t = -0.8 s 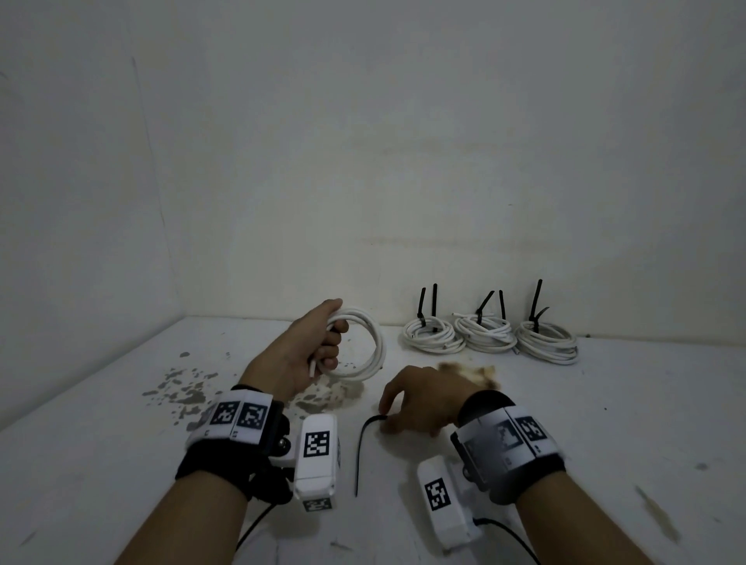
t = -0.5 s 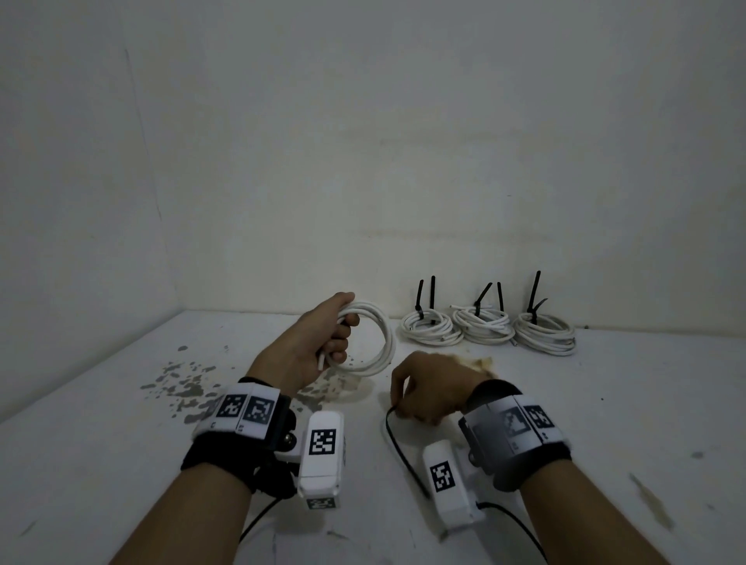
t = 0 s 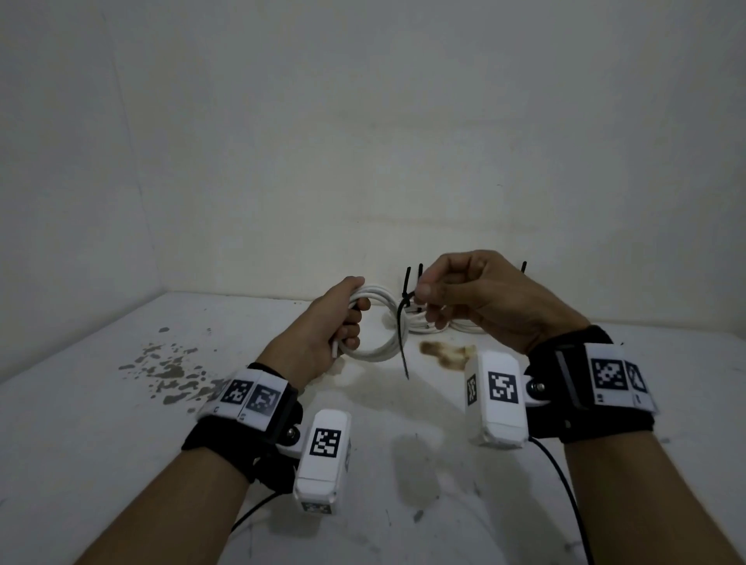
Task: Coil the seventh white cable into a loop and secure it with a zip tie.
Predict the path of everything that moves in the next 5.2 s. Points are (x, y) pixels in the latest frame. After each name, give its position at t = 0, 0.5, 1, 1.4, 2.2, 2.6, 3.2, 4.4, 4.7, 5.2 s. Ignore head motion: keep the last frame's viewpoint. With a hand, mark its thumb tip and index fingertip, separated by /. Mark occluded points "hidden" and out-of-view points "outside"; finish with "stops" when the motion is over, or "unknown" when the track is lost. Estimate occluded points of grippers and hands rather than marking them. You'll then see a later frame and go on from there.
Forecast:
coiled white cable: (372, 324) (375, 320) (389, 334) (388, 332) (385, 334) (372, 322) (364, 317) (354, 311) (365, 297) (357, 291)
black zip tie: (400, 330) (393, 304) (400, 309) (408, 306) (382, 305) (394, 291) (392, 282) (347, 347) (365, 342) (381, 297)
left hand: (363, 281)/(359, 306) (363, 276)/(356, 308) (387, 289)/(376, 306) (382, 285)/(371, 305) (376, 287)/(373, 301) (381, 269)/(386, 268) (382, 271)/(388, 267) (358, 260)/(362, 260) (352, 255)/(361, 254) (342, 248)/(353, 247)
right hand: (419, 296)/(419, 291) (404, 310)/(412, 295) (405, 323)/(406, 307) (405, 321)/(399, 303) (386, 324)/(386, 301) (400, 267)/(397, 241) (406, 264)/(392, 249) (403, 269)/(402, 281) (353, 324)/(361, 335) (371, 314)/(367, 315)

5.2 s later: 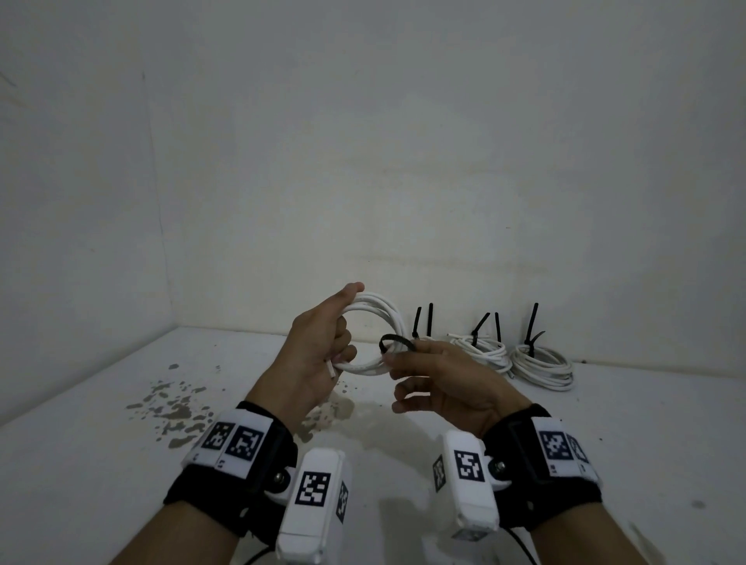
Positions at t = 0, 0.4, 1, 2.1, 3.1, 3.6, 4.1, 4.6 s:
coiled white cable: (369, 334) (372, 333) (365, 333) (362, 355) (360, 354) (362, 341) (360, 370) (369, 351)
black zip tie: (394, 343) (382, 364) (402, 343) (365, 325) (366, 317) (364, 298) (363, 334) (369, 325)
left hand: (356, 292)/(366, 291) (357, 289)/(366, 291) (352, 291)/(359, 293) (360, 306)/(372, 324) (355, 302)/(367, 322) (337, 305)/(355, 320) (335, 378)/(337, 372) (355, 346)/(348, 360)
right hand: (383, 359)/(380, 360) (398, 351)/(387, 350) (418, 334)/(413, 339) (372, 323)/(378, 337) (368, 287)/(380, 306) (390, 360)/(389, 353) (380, 381)/(387, 387) (374, 362)/(379, 368)

